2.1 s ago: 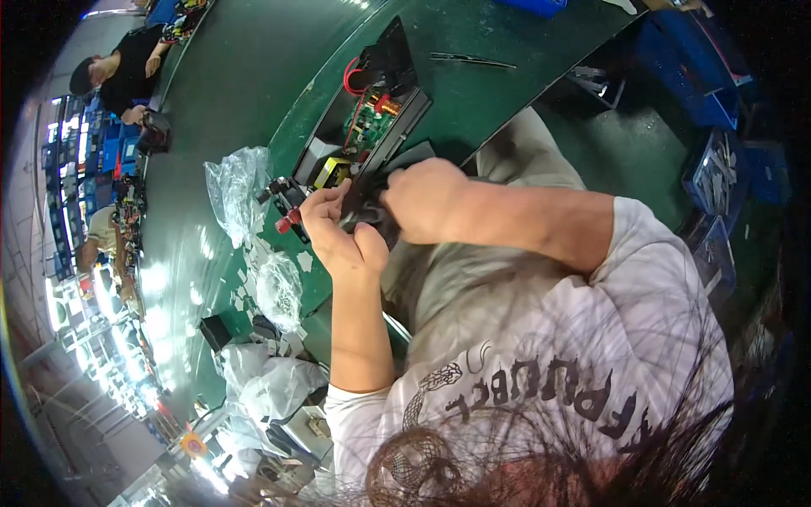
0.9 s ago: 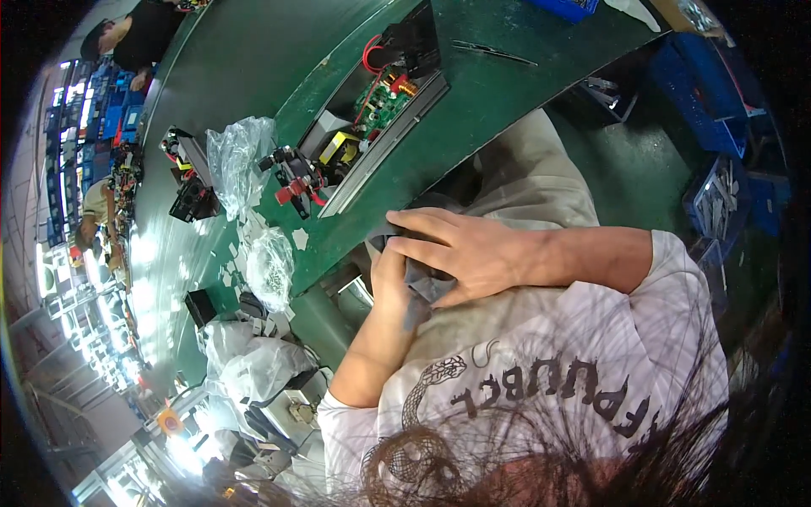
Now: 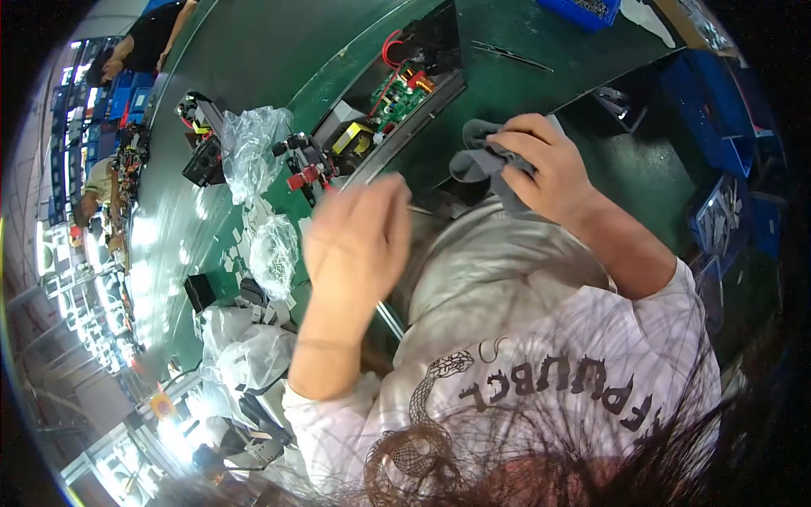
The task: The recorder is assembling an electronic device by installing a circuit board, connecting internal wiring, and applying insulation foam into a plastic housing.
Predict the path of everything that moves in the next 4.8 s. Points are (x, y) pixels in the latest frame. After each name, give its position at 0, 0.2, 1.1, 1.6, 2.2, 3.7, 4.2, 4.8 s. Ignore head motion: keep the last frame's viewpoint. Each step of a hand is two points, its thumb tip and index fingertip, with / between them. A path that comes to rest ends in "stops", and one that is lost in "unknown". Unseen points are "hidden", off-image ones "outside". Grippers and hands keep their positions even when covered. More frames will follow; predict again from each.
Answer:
gray cloth: (492, 165) (468, 176) (415, 152) (414, 171) (502, 145) (311, 270) (321, 273) (322, 284)
open inverter housing with circuit board: (380, 114) (389, 103) (371, 116) (370, 130) (392, 139) outside outside outside
left hand: (398, 197)/(396, 179) (384, 156)/(366, 156) (362, 124)/(326, 141) (357, 142)/(327, 151) (399, 206)/(382, 203) (307, 294)/(293, 292) (315, 292)/(301, 290) (317, 302)/(304, 300)
right hand: (504, 170)/(493, 142) (480, 175)/(476, 149) (404, 138)/(424, 129) (411, 164)/(419, 150) (529, 177)/(528, 149) (391, 10)/outside outside outside

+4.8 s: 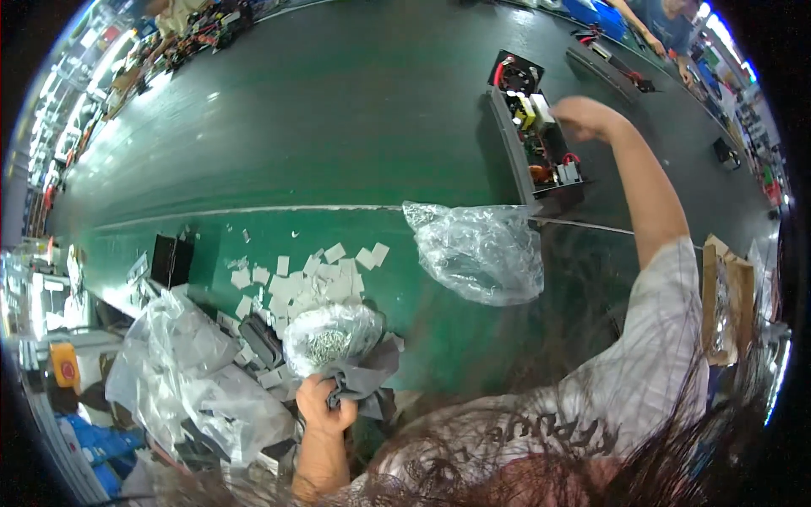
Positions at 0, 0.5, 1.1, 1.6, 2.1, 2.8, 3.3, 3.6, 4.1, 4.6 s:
gray cloth: (362, 376) (382, 362) (228, 295) (228, 295) hidden hidden hidden hidden hidden hidden
open inverter housing with circuit board: (535, 133) (569, 145) (679, 311) (649, 428) (585, 405) (586, 396) (580, 361) (556, 349) stops
crumpled clear plastic bag: (479, 251) (479, 251) (498, 258) (343, 190) (263, 297) stops
left hand: (343, 389)/(334, 382) (363, 384)/(355, 377) (443, 283)/(438, 217) (318, 224)/(309, 215) (399, 323)/(378, 293) (499, 390)/(502, 344) (502, 393)/(523, 352) (495, 399)/(519, 359) (500, 406)/(535, 360) (502, 405)/(539, 358)
right hand: (551, 112)/(558, 123) (577, 142)/(585, 139) (657, 239)/(655, 239) (638, 347)/(641, 341) (557, 306)/(552, 289) (556, 353)/(564, 356) (581, 365)/(585, 371) (575, 356)/(588, 363) (579, 363)/(586, 367) (589, 361)/(590, 368)

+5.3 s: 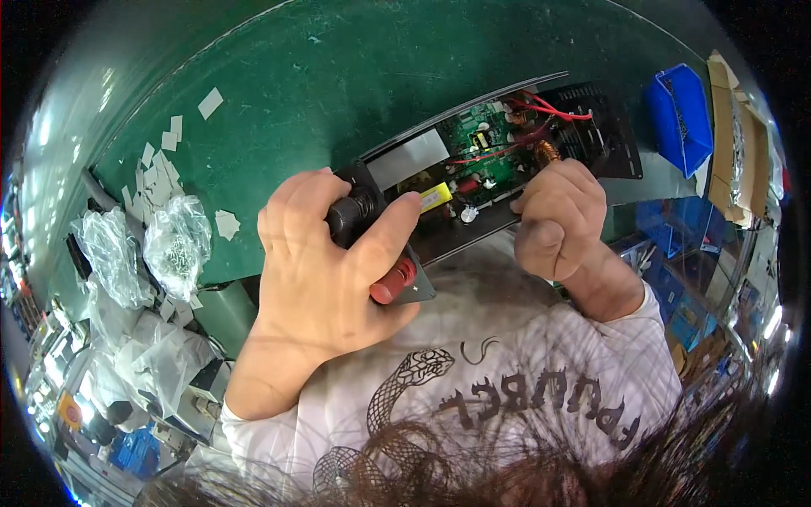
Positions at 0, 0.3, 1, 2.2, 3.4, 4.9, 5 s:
open inverter housing with circuit board: (459, 177) (451, 178) (446, 186) stops
left hand: (382, 286)/(409, 204) (365, 289)/(385, 219) (335, 287)/(349, 252) (335, 282)/(354, 240) (314, 271)/(241, 196) (376, 316)/(385, 315) (384, 320)/(394, 320)
right hand: (536, 222)/(532, 217) (578, 218)/(565, 215) (543, 223)/(548, 197) (536, 227)/(546, 203) (560, 253)/(568, 233) (688, 125)/(689, 125) (682, 147)/(683, 144)

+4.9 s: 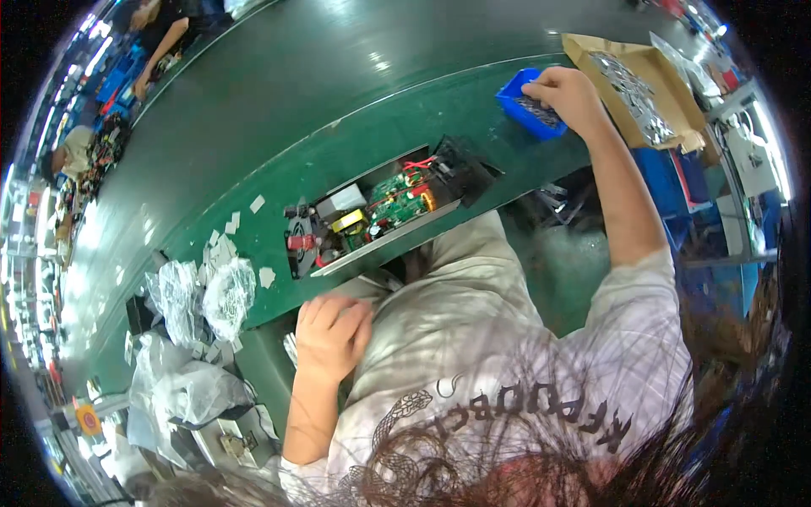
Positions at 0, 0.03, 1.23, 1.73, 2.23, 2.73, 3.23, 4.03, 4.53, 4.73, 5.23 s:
open inverter housing with circuit board: (378, 209) (378, 209) (377, 209) (377, 212) (378, 211) (377, 210) (378, 209) (384, 229) (383, 225) (381, 226) (380, 232)
left hand: (364, 318)/(365, 306) (369, 319)/(371, 307) (401, 250)/(392, 254) (405, 246)/(397, 248) (405, 245)/(395, 251) (398, 256)/(392, 258) (400, 242)/(392, 227) (401, 282)/(397, 267) (404, 280)/(400, 263) (418, 269)/(416, 251) (422, 262)/(411, 255)
right hand: (525, 103)/(534, 103) (519, 116)/(528, 116) (438, 239)/(433, 230) (436, 240)/(429, 231) (435, 239)/(425, 227) (436, 238)/(429, 227) (431, 234)/(426, 214) (444, 262)/(442, 248) (447, 267)/(443, 249) (446, 265)/(441, 244) (434, 239)/(415, 207)

